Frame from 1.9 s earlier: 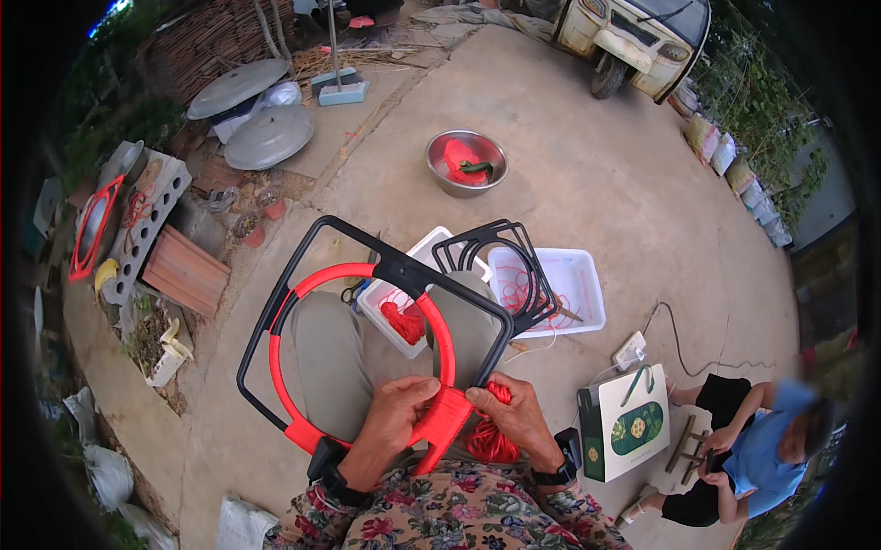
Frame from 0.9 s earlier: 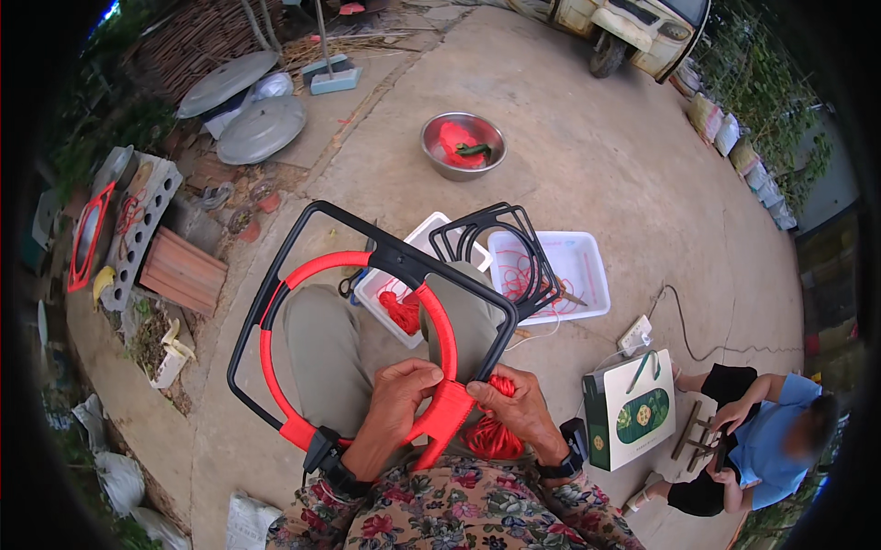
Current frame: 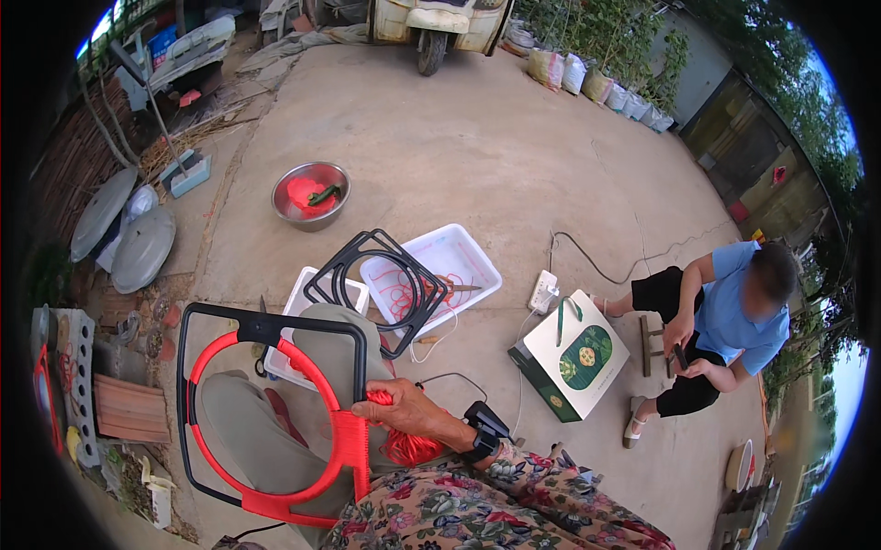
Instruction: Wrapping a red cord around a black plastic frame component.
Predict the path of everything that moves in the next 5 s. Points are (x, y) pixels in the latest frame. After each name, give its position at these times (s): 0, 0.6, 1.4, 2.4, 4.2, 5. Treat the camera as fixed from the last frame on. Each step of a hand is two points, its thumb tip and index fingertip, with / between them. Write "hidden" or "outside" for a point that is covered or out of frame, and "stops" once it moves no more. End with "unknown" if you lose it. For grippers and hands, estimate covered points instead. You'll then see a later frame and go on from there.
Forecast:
black plastic frame with red-wrapped ring: (273, 412) (274, 412) (276, 411) (284, 392) stops
bundle of red cord: (406, 437) (407, 436) (408, 435) (410, 356) (411, 349) (404, 352)
left hand: outside outside outside (322, 495)/(330, 498) (379, 529)/(390, 531) (355, 524)/(364, 526)
right hand: (354, 408)/(378, 416) (355, 406)/(377, 413) (356, 407)/(374, 415) (386, 367)/(393, 364) (387, 363)/(388, 356) (382, 370)/(377, 356)

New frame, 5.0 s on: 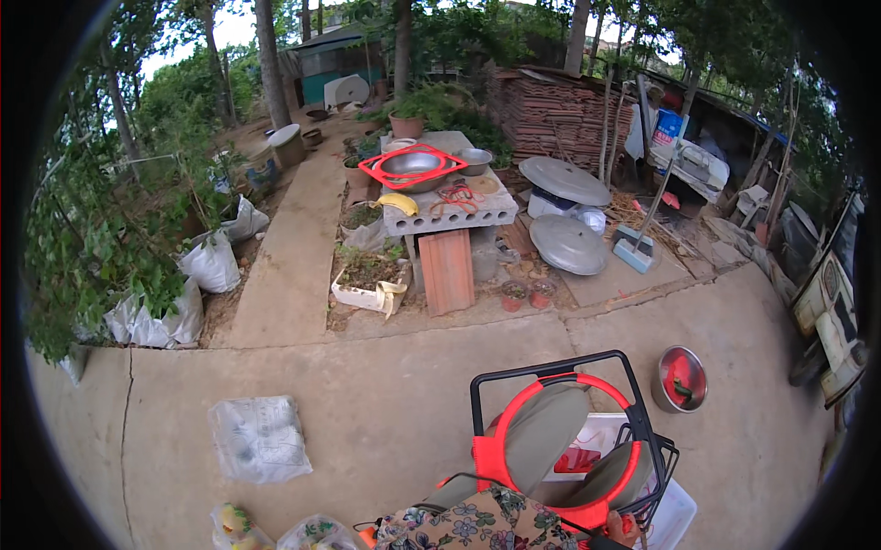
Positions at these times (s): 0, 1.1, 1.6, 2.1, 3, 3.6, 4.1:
black plastic frame with red-wrapped ring: (564, 446) (567, 445) (572, 448) (582, 456) (587, 454) (597, 457) (596, 459)
bundle of red cord: (626, 524) (608, 533) (582, 549) outside outside outside outside
left hand: (386, 495)/(383, 503) (482, 501)/(477, 510) unknown
right hand: (609, 515)/(615, 506) (615, 514)/(612, 526) (602, 510)/(592, 522) (608, 513)/(595, 521) (604, 516)/(594, 523) (604, 536)/(596, 535) (602, 540)/(593, 543)

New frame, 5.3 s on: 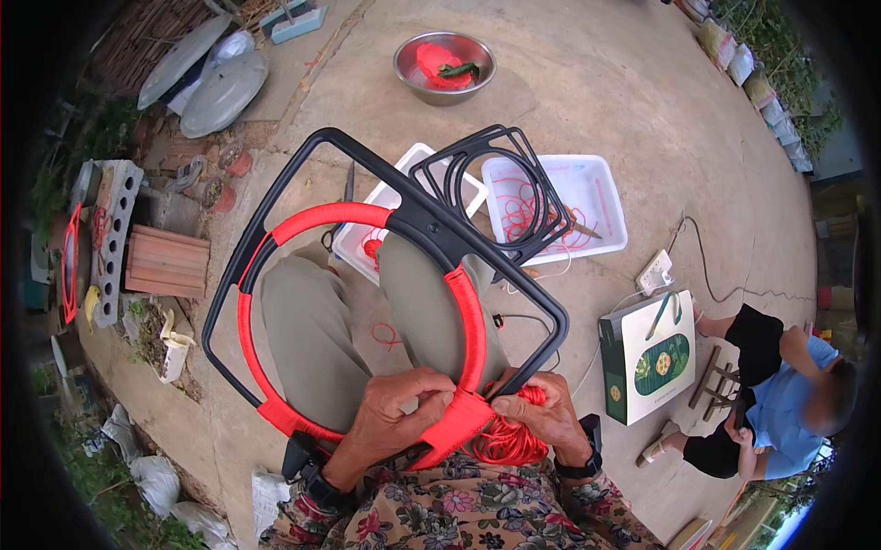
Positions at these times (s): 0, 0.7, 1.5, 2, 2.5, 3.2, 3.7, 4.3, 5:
black plastic frame with red-wrapped ring: (377, 305) (376, 305) (377, 307) (375, 305) (378, 308) (374, 308) (374, 314) (369, 312) (341, 338)
bundle of red cord: (511, 432) (512, 431) (514, 430) (512, 428) (514, 430) (513, 431) (517, 446) (529, 449) (505, 439)
left hand: (447, 399)/(450, 389) (443, 395)/(452, 381) (445, 391)/(452, 382) (432, 385)/(444, 375) (434, 387)/(446, 379) (439, 391)/(441, 380) (448, 400)/(461, 393) (459, 415)/(476, 405) (421, 410)/(435, 396)
right hand: (495, 405)/(494, 401) (493, 398)/(490, 394) (490, 398)/(493, 399) (490, 395)/(490, 395) (489, 396)/(490, 394) (489, 398)/(486, 396) (492, 427)/(491, 412) (515, 440)/(520, 434) (531, 398)/(514, 403)

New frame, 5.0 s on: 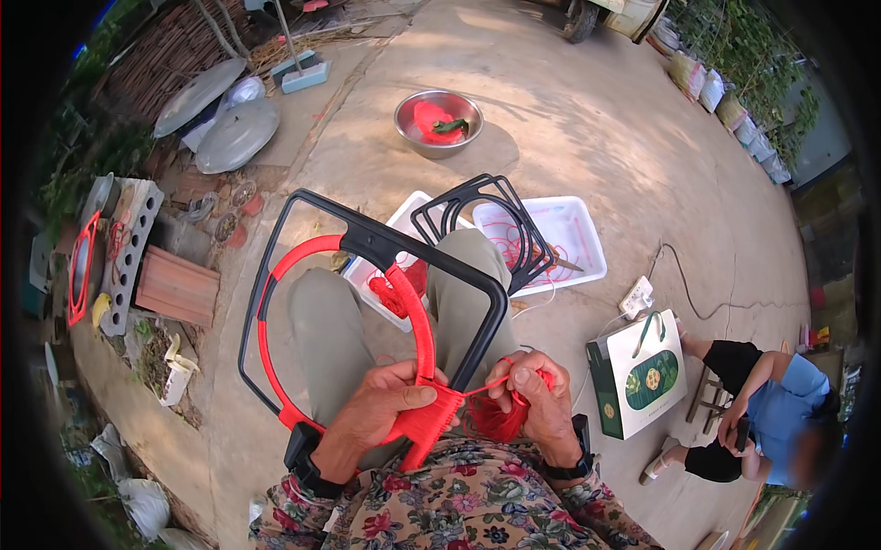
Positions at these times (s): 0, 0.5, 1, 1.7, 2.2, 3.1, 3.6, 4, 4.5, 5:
black plastic frame with red-wrapped ring: (366, 330) (351, 328) (355, 330) (366, 332) (357, 335) (353, 335) (332, 362) (320, 374) (337, 364) (364, 343)
bundle of red cord: (504, 410) (495, 408) (490, 410) (485, 439) (480, 436) (500, 388) (584, 380) (472, 399) (538, 385) (467, 332)
left hand: (432, 389)/(443, 381) (429, 386)/(432, 383) (435, 378)/(442, 372) (440, 388)/(448, 386) (430, 411)/(449, 401) (454, 385)/(454, 377) (413, 365)/(407, 360) (396, 362)/(393, 357) (429, 362)/(430, 359) (458, 363)/(460, 354)
right hand: (522, 371)/(509, 378) (502, 368)/(494, 380) (511, 367)/(506, 379) (468, 408)/(472, 418) (458, 417)/(454, 417) (476, 356)/(493, 368) (580, 318)/(563, 311) (473, 412)/(479, 358) (556, 388)/(554, 359) (484, 357)/(478, 318)

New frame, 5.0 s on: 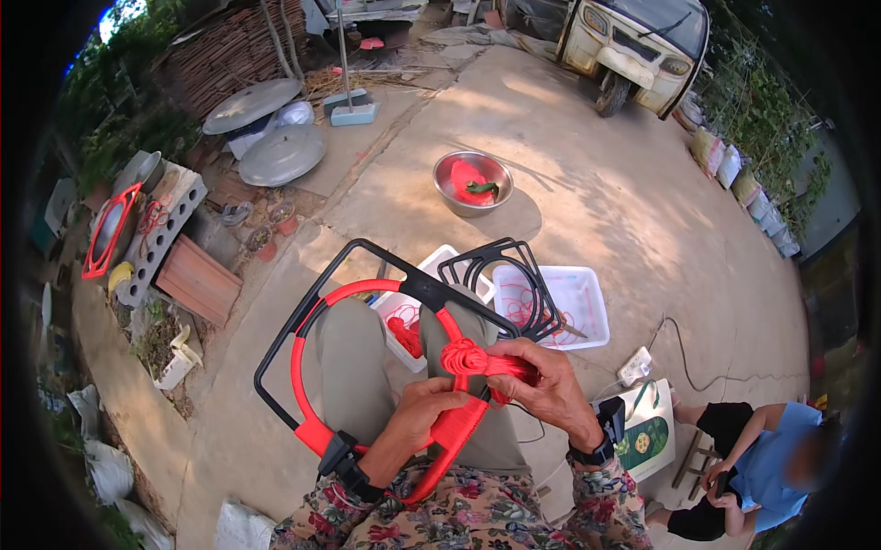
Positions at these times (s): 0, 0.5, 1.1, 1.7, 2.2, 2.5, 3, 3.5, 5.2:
black plastic frame with red-wrapped ring: (384, 366) (379, 364) (377, 367) (374, 366) (373, 366) (370, 368) (367, 360) (383, 351) (359, 379)
bundle of red cord: (482, 362) (419, 343) (424, 345) (422, 365) (490, 411) (488, 401) (475, 393) (476, 400) (479, 378)
left hand: (465, 395)/(467, 389) (422, 389)/(420, 362) (431, 397)/(442, 380) (446, 398)/(451, 394) (434, 393)/(441, 390) (436, 392)/(444, 388) (440, 399)/(447, 386) (433, 376)/(442, 369) (427, 377)/(432, 369)
right hand: (494, 384)/(492, 351) (444, 375)/(428, 362) (465, 397)/(459, 388) (463, 402)/(459, 387) (520, 420)/(518, 408) (516, 403)/(513, 390) (489, 381)/(486, 354) (484, 395)/(479, 372) (478, 395)/(477, 365)

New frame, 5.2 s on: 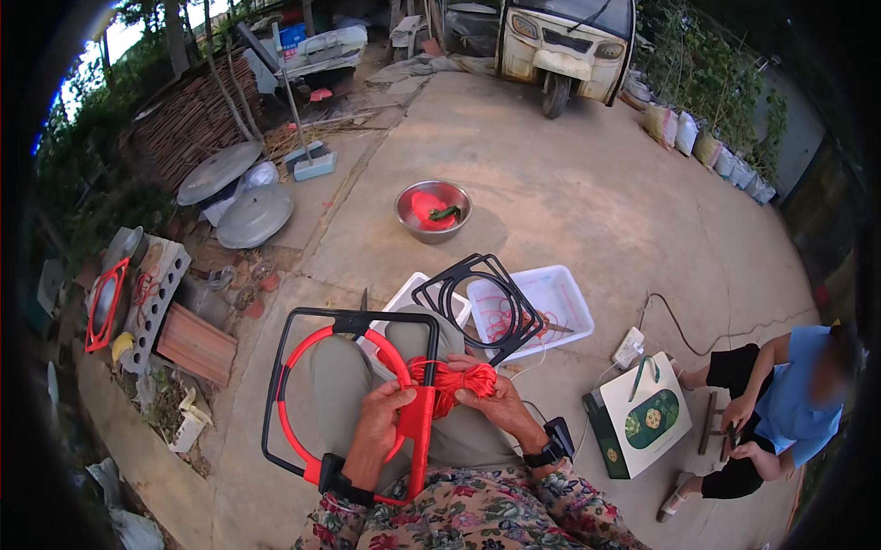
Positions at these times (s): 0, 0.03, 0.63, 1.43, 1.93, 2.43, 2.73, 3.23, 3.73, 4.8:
black plastic frame with red-wrapped ring: (350, 401) (350, 402) (336, 408) (318, 406) (335, 397) (353, 380) (363, 377) (366, 379) (362, 380) (322, 379)
bundle of red cord: (456, 381) (456, 378) (440, 351) (470, 361) (504, 356) (481, 391) (485, 397) (471, 380) (464, 382) (411, 395)
left hand: (411, 390)/(415, 382) (412, 390)/(416, 382) (395, 394)/(397, 386) (385, 399)/(382, 386) (403, 399)/(401, 386) (424, 404)/(425, 391) (433, 402)/(438, 393) (432, 393)/(437, 389) (428, 395)/(431, 391) (353, 425)/(358, 410)
right hand: (457, 396)/(451, 370) (455, 393)/(450, 367) (447, 338)/(428, 333) (488, 340)/(475, 339) (513, 340)/(516, 353) (465, 399)/(464, 388) (467, 407)/(473, 407) (456, 392)/(459, 384) (451, 396)/(453, 386) (388, 411)/(387, 405)

